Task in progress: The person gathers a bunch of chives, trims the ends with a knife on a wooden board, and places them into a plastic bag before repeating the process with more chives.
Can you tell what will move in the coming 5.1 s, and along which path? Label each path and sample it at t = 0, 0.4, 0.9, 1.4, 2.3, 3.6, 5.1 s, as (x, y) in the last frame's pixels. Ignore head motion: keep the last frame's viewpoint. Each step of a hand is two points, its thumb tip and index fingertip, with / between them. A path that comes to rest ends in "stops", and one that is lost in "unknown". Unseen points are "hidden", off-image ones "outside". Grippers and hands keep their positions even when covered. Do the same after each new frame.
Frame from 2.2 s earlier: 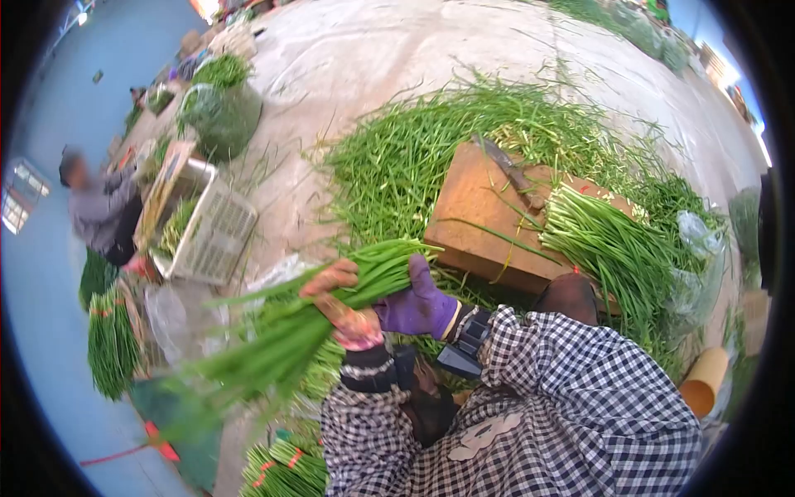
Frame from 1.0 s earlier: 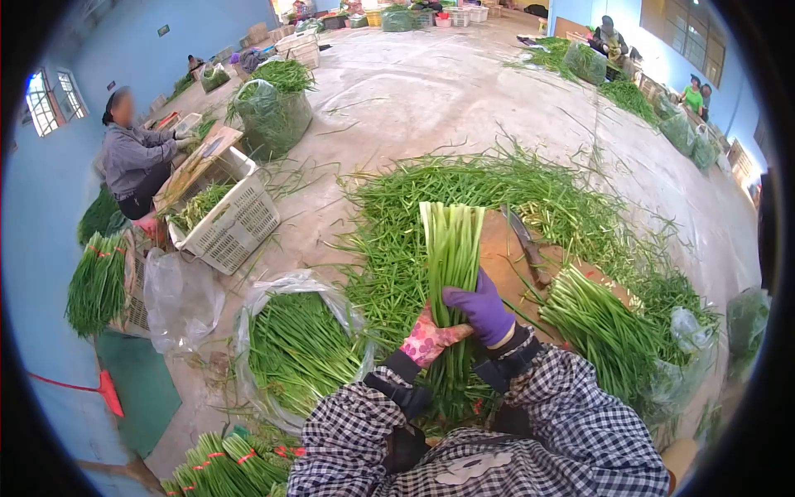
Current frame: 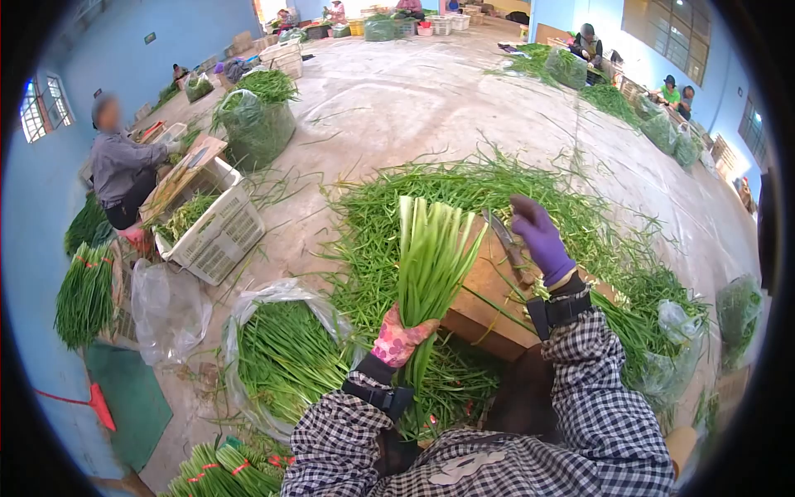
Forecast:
bunch of green chives: (425, 288) (424, 294) (411, 292) (404, 299) (372, 294) (524, 336) (520, 410)
left hand: (437, 324)/(433, 300) (425, 320)/(417, 289) (403, 318)/(399, 274) (399, 322)/(401, 280) (384, 301)/(383, 290) (515, 384)/(520, 352) (515, 413)/(516, 417)
right hand: (514, 221)/(515, 199) (486, 239)/(474, 214) (474, 241)/(476, 210) (448, 284)/(443, 271) (456, 289)/(449, 283) (590, 368)/(553, 319) (571, 433)/(565, 430)

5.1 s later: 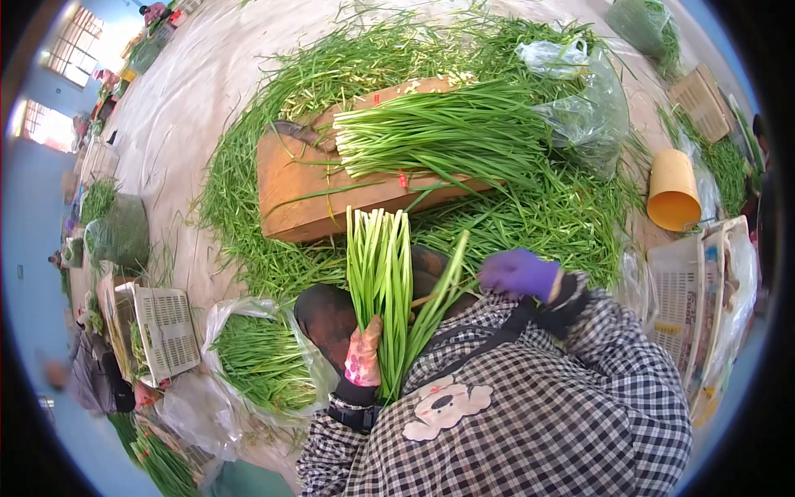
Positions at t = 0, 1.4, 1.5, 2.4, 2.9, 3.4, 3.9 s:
bunch of green chives: (386, 304) (395, 310) (396, 310) (411, 310) stops
right hand: (493, 280)/(485, 279) (438, 241)/(435, 229) (455, 223)/(458, 209) (462, 251)/(457, 211) (461, 225)/(466, 216) (477, 250)/(470, 211) (428, 260)/(422, 223)

